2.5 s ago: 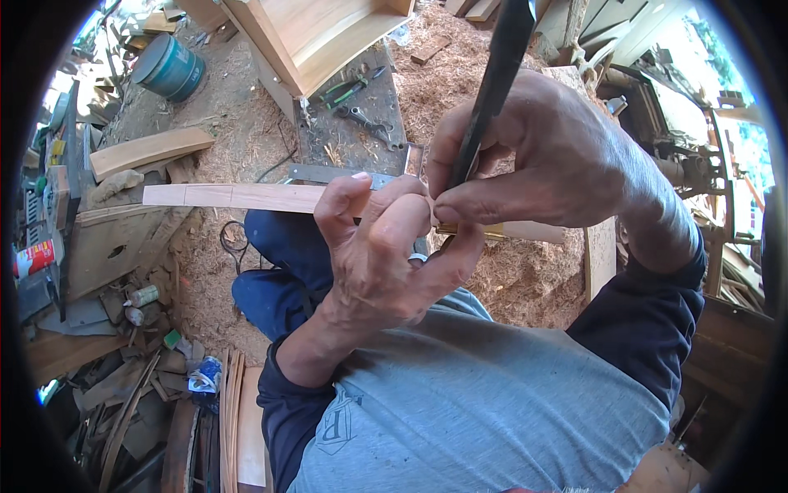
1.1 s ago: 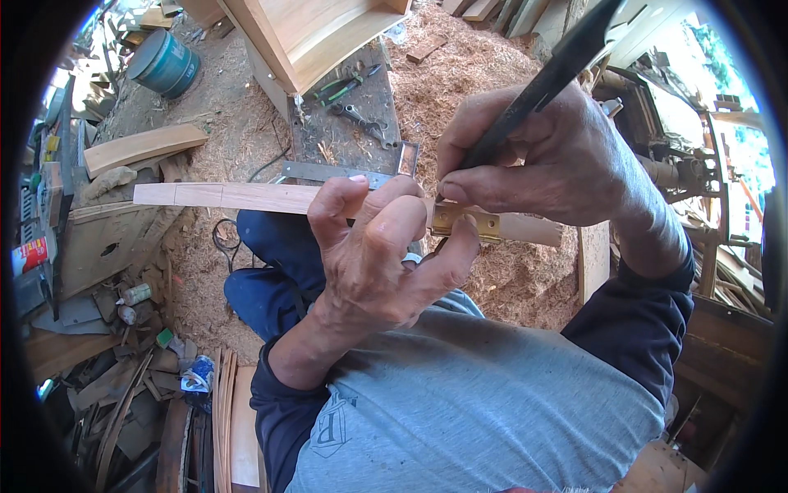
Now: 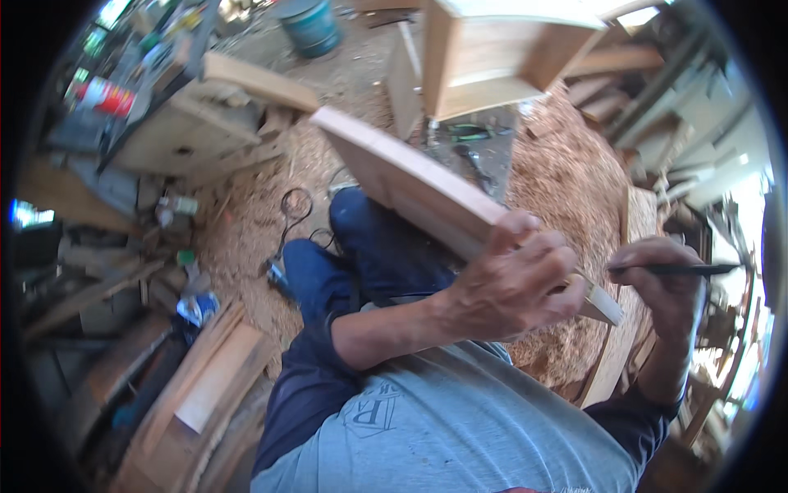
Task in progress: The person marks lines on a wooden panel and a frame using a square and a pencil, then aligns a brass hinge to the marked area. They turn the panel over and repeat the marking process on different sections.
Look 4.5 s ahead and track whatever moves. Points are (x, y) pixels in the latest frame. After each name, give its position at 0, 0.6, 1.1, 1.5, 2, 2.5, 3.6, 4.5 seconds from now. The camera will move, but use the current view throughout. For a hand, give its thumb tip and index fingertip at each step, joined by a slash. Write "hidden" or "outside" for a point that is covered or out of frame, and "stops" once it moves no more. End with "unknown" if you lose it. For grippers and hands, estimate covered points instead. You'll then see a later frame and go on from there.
wooden door panel with pencil-marked edge: (437, 210) (385, 233) (600, 227) (577, 251) (532, 246) (514, 233) hidden (500, 220)
wooden door panel with raised center: (403, 80) (403, 80) (403, 80) (403, 80) (403, 80) (403, 80) (401, 85) (332, 85)
dark marking pencil: (675, 269) (558, 248) (739, 274) (623, 254) (532, 256) (506, 238) (412, 84) (445, 182)
small brass hinge: hidden (406, 284) (318, 282) (315, 265) (303, 273) (305, 270) (298, 276) (243, 211)
left hand: (565, 292)/(581, 285) (399, 295)/(393, 289) (314, 286)/(311, 283) (315, 270)/(311, 269) (304, 274)/(300, 273) (308, 273)/(303, 273) (302, 280)/(296, 279) (214, 209)/(249, 198)
right hand: (627, 275)/(629, 261) (503, 239)/(520, 205) (683, 222)/(690, 190) (603, 245)/(612, 240) (533, 249)/(545, 252) (505, 234)/(518, 237) (414, 81)/(428, 75) (399, 144)/(412, 135)

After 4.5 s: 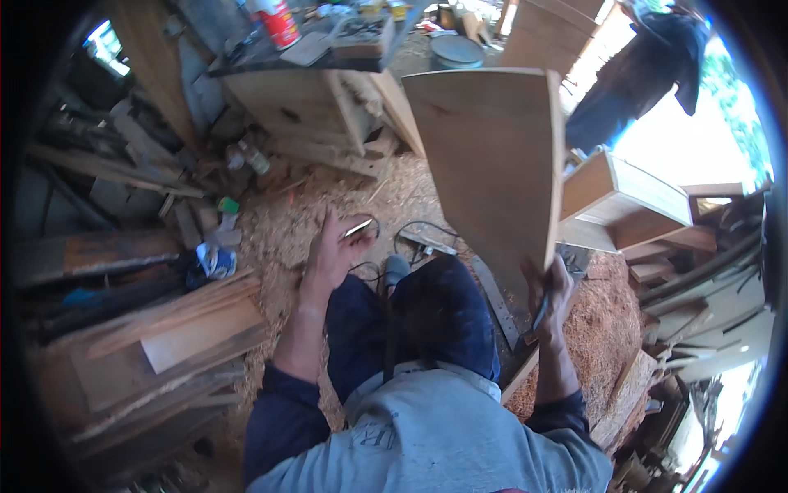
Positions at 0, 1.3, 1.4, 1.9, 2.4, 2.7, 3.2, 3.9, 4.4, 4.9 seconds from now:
wooden door panel with raised center: (492, 173) (373, 309) (371, 309) (381, 306) (378, 263) (356, 249) (410, 289) (430, 288) (565, 269) (574, 283)
dark marking pencil: (542, 308) (507, 323) (510, 325) (513, 298) (502, 266) (473, 289) hidden hidden (619, 364) (644, 399)
metal try square: (499, 308) (499, 308) (499, 308) (499, 308) (499, 308) (499, 308) (499, 308) (515, 278) (612, 338) (646, 354)
left hand: (333, 209)/(364, 218) (277, 311)/(286, 296) (274, 316)/(283, 299) (268, 325)/(272, 296) (266, 244)/(289, 236) (282, 216)/(291, 205) (380, 234)/(371, 226) (419, 231)/(410, 200) (546, 247)/(558, 224) (586, 277)/(588, 249)
right hand: (525, 261)/(536, 259) (502, 322)/(494, 312) (503, 323)/(494, 314) (493, 288)/(484, 288) (483, 254)/(469, 257) (459, 272)/(450, 284) (513, 316)/(517, 311) (516, 310)/(518, 304) (620, 340)/(609, 328) (652, 362)/(640, 354)

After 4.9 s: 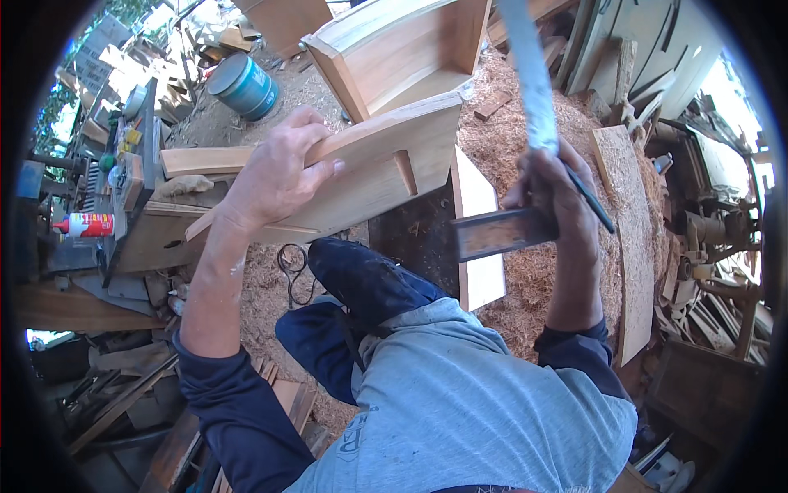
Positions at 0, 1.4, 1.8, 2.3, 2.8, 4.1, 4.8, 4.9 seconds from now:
wooden door panel with raised center: (357, 173) (296, 190) (293, 185) (284, 182) (347, 167) (371, 153) stops
dark marking pencil: (585, 195) (404, 132) (393, 132) (397, 127) (536, 60) (417, 52) (428, 50) (426, 49)
metal try square: (539, 142) (347, 66) (350, 54) (356, 57) (373, 96) (367, 92) stops
left hand: (341, 163)/(326, 139) (409, 252)/(418, 242) (411, 237)/(417, 232) (360, 175)/(378, 109) (324, 168)/(368, 112) (362, 147)/(363, 91) (361, 155)/(368, 95) unknown
right hand: (542, 147)/(524, 151) (383, 120)/(382, 107) (376, 114)/(374, 104) (386, 119)/(385, 94) (488, 31)/(449, 46) (405, 66)/(407, 66) (409, 75)/(411, 77) (410, 76)/(412, 78)

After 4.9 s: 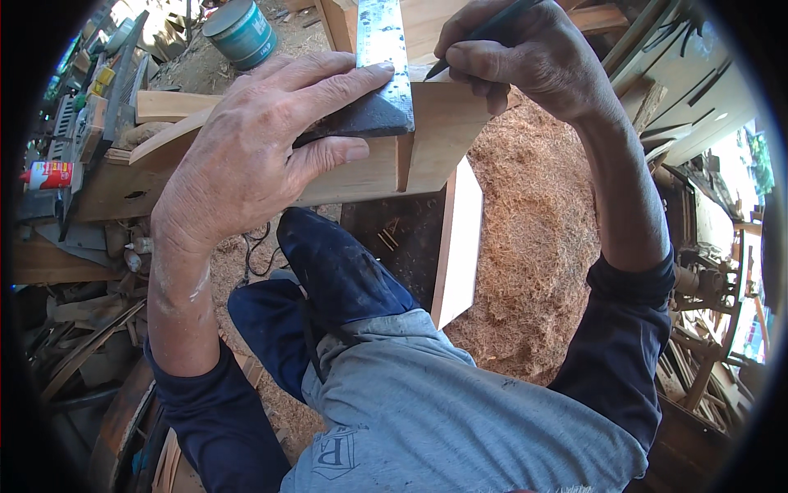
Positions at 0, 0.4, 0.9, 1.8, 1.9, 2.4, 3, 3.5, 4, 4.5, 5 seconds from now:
wooden door panel with raised center: (363, 154) (368, 153) (318, 148) (375, 156) (375, 158) (382, 166) (385, 168) (343, 153) (297, 169) (209, 217) (205, 202)
dark marking pencil: (486, 27) (515, 19) (500, 23) (491, 1) outside outside outside (545, 23) (526, 91) (344, 215) (340, 253)
metal try square: (386, 71) (392, 66) (391, 36) (397, 49) (396, 51) (396, 56) (396, 58) (352, 66) (114, 174) (195, 168) (160, 157)
right hand: (454, 57)/(450, 60) (457, 58)/(451, 59) (444, 73)/(438, 69) (445, 69)/(439, 76) (434, 67)/(429, 72) (418, 64)/(427, 66) (421, 83)/(432, 75) (454, 21)/(434, 30) (424, 63)/(422, 56) (331, 240)/(273, 189) (310, 199)/(252, 190)

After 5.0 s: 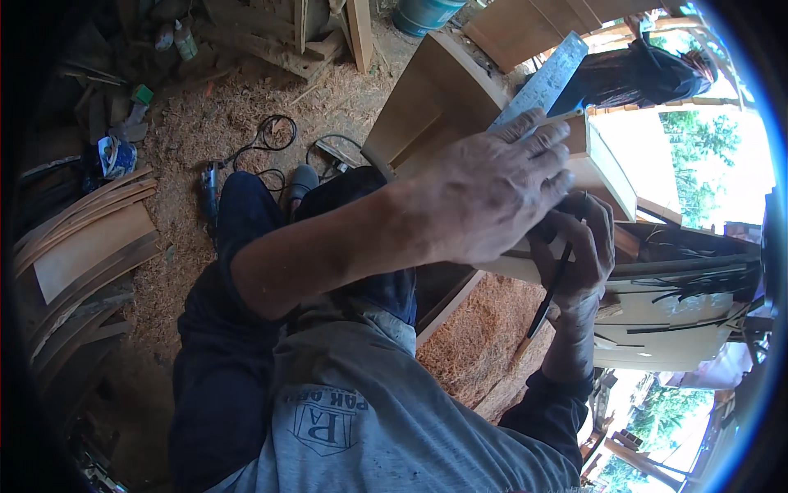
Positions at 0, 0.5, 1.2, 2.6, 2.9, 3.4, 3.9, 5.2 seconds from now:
dark marking pencil: (552, 283) (547, 272) (540, 264) (614, 128) (606, 100) (596, 101) (591, 95) (591, 68)
left hand: (542, 209)/(571, 177) (532, 195)/(551, 162) (535, 206)/(546, 170) (530, 211)/(532, 179) (540, 209)/(545, 171) (537, 216)/(546, 176) (538, 217)/(548, 173) (520, 228)/(534, 189)
right hand: (533, 234)/(554, 212) (532, 218)/(551, 200) (543, 212)/(555, 191) (575, 108)/(559, 96) (571, 89)/(550, 85) (554, 95)/(545, 92) (545, 90)/(540, 92) (527, 88)/(532, 84)

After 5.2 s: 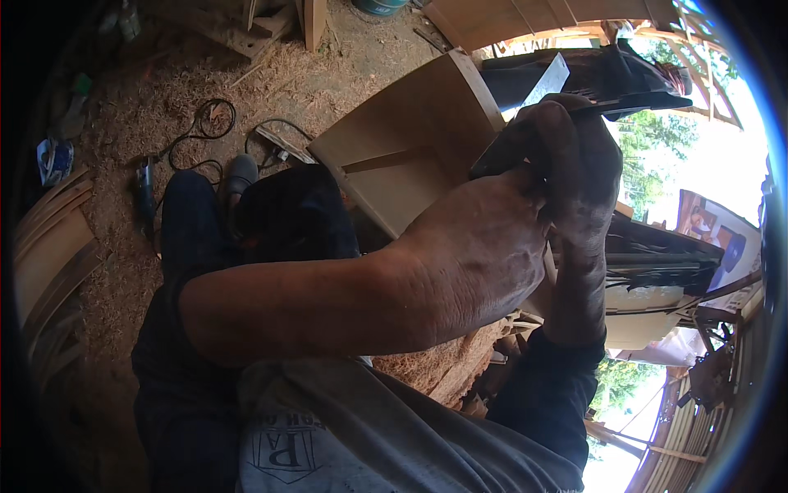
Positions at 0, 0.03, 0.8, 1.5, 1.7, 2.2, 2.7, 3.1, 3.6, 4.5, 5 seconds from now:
wooden door panel with raised center: (416, 154) (416, 154) (415, 151) (435, 160) (460, 211) (433, 187) (446, 184) (451, 191) (435, 184) (431, 207) (452, 146)
dark marking pencil: (609, 107) (610, 107) (618, 105) (551, 300) (523, 311) (528, 263) (558, 238) (551, 265) (539, 276) (539, 254) (539, 241)
metal try square: (515, 129) (515, 129) (517, 127) (518, 124) (396, 57) (101, 289) (154, 397) (127, 290) (110, 63) hidden hidden
left hand: (496, 264)/(512, 220) (496, 264)/(513, 220) (501, 259)/(516, 216) (523, 267)/(552, 217) (421, 258)/(471, 167) (169, 293)/(142, 261) (200, 405)/(184, 391) (168, 317)/(158, 296) (157, 79)/(142, 51) unknown
right hand: (531, 114)/(532, 105) (531, 114)/(533, 104) (532, 122)/(531, 106) (525, 266)/(548, 244) (508, 280)/(530, 261) (516, 231)/(537, 228) (540, 206)/(555, 203) (550, 218)/(560, 196) (529, 231)/(548, 238) (528, 245)/(528, 233) (515, 218)/(541, 221)

